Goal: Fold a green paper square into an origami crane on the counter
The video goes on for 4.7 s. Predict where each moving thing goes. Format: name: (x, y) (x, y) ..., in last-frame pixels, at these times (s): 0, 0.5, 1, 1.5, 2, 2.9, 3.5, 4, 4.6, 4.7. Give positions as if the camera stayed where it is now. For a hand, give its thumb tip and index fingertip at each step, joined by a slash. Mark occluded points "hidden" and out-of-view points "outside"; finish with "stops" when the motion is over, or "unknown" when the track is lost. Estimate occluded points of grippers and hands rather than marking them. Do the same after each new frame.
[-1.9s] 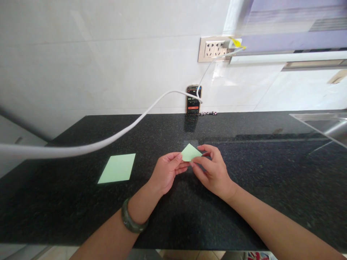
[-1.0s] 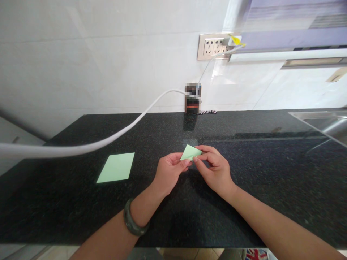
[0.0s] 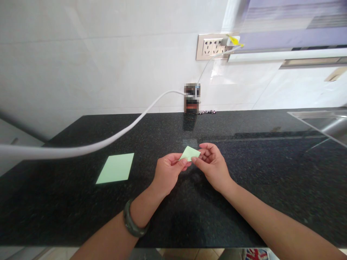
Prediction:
folded green origami paper: (190, 153) (192, 162) (189, 157) (189, 159) (189, 158) (189, 160) (190, 162) (187, 165) (188, 169) (188, 169)
left hand: (189, 160)/(190, 156) (190, 165)/(191, 161) (190, 160)/(188, 161) (186, 159)/(183, 165) (183, 156)/(185, 161) (183, 157)/(180, 165) (185, 158)/(188, 155) (184, 157)/(188, 157) (185, 159)/(189, 160) (185, 158)/(189, 160)
right hand: (194, 160)/(200, 148) (192, 170)/(194, 172) (188, 165)/(188, 168) (187, 167)/(186, 168) (187, 166)/(187, 168) (184, 170)/(182, 167) (192, 161)/(191, 158) (195, 170)/(186, 159) (198, 173)/(184, 167) (197, 173)/(183, 166)

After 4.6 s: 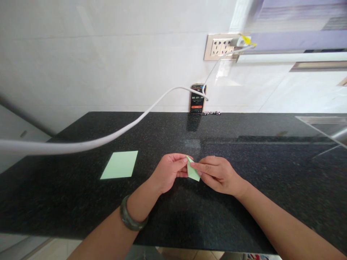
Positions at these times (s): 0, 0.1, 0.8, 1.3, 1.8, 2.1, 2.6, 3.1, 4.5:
right hand: (203, 174)/(189, 167) (202, 174)/(189, 166) (198, 164)/(196, 166) (197, 162)/(196, 162) (199, 166)/(194, 160) (200, 171)/(191, 165) (199, 172)/(190, 168) (198, 170)/(190, 166) (195, 169)/(196, 173)

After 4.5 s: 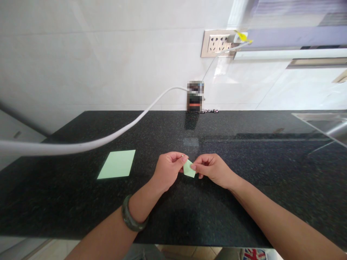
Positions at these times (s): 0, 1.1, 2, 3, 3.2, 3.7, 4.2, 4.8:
folded green origami paper: (189, 168) (187, 164) (189, 168) (191, 162) (193, 156) (192, 159) (192, 162) (193, 167)
left hand: (188, 157)/(190, 160) (196, 166)/(190, 162) (180, 149)/(192, 159) (187, 156)/(187, 157) (188, 156)/(188, 158) (193, 161)/(193, 167) (191, 159)/(191, 157) (192, 163)/(189, 161)
right hand: (192, 166)/(193, 171) (190, 170)/(195, 174) (189, 172)/(196, 176) (186, 167)/(192, 171) (194, 156)/(193, 162) (195, 159)/(193, 156) (196, 158)/(196, 161) (195, 162)/(194, 160)

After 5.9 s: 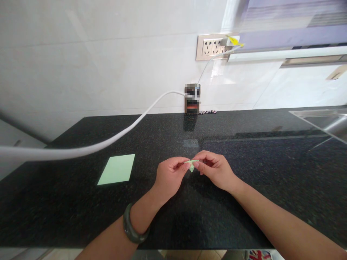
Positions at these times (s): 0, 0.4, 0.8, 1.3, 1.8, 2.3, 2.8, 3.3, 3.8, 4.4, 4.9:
left hand: (190, 164)/(192, 162) (190, 164)/(193, 166) (190, 165)/(192, 167) (190, 165)/(191, 169) (187, 162)/(188, 164) (189, 163)/(190, 166) (188, 159)/(189, 163) (191, 164)/(194, 166) (188, 161)/(190, 158) (189, 163)/(188, 160) (189, 164)/(185, 163)
right hand: (195, 164)/(193, 164) (196, 165)/(194, 167) (195, 165)/(193, 168) (193, 163)/(195, 169) (197, 158)/(192, 163) (191, 165)/(193, 170) (196, 158)/(195, 171) (196, 164)/(189, 160) (196, 160)/(196, 161) (194, 163)/(189, 159) (195, 165)/(192, 161)

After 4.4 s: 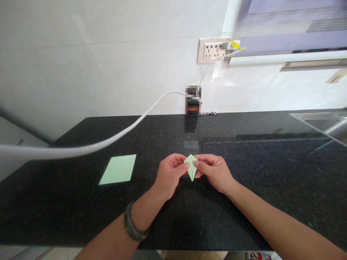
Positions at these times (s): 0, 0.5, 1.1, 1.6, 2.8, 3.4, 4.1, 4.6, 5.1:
left hand: (190, 163)/(189, 161) (190, 164)/(186, 164) (192, 165)/(191, 163) (190, 166)/(191, 163) (189, 166)/(189, 168) (193, 166)/(190, 169) (194, 167)/(195, 171) (196, 174)/(193, 178) (188, 160)/(191, 161)
right hand: (195, 163)/(190, 159) (196, 165)/(193, 162) (199, 165)/(193, 158) (196, 166)/(193, 168) (195, 167)/(194, 171) (194, 165)/(194, 168) (195, 165)/(195, 170) (196, 162)/(196, 166) (190, 169)/(191, 178)

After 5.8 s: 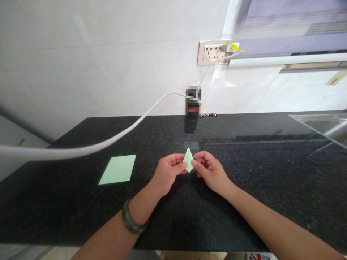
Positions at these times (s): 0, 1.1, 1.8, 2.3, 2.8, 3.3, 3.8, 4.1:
left hand: (189, 164)/(190, 157) (191, 168)/(191, 155) (185, 158)/(189, 161) (190, 163)/(192, 169) (191, 163)/(191, 168) (190, 162)/(192, 166) (190, 164)/(192, 165) (194, 169)/(196, 167)
right hand: (193, 163)/(194, 162) (195, 164)/(190, 157) (193, 161)/(195, 166) (198, 159)/(197, 166) (198, 161)/(195, 164) (199, 160)/(195, 165) (200, 160)/(196, 160) (196, 164)/(192, 163)

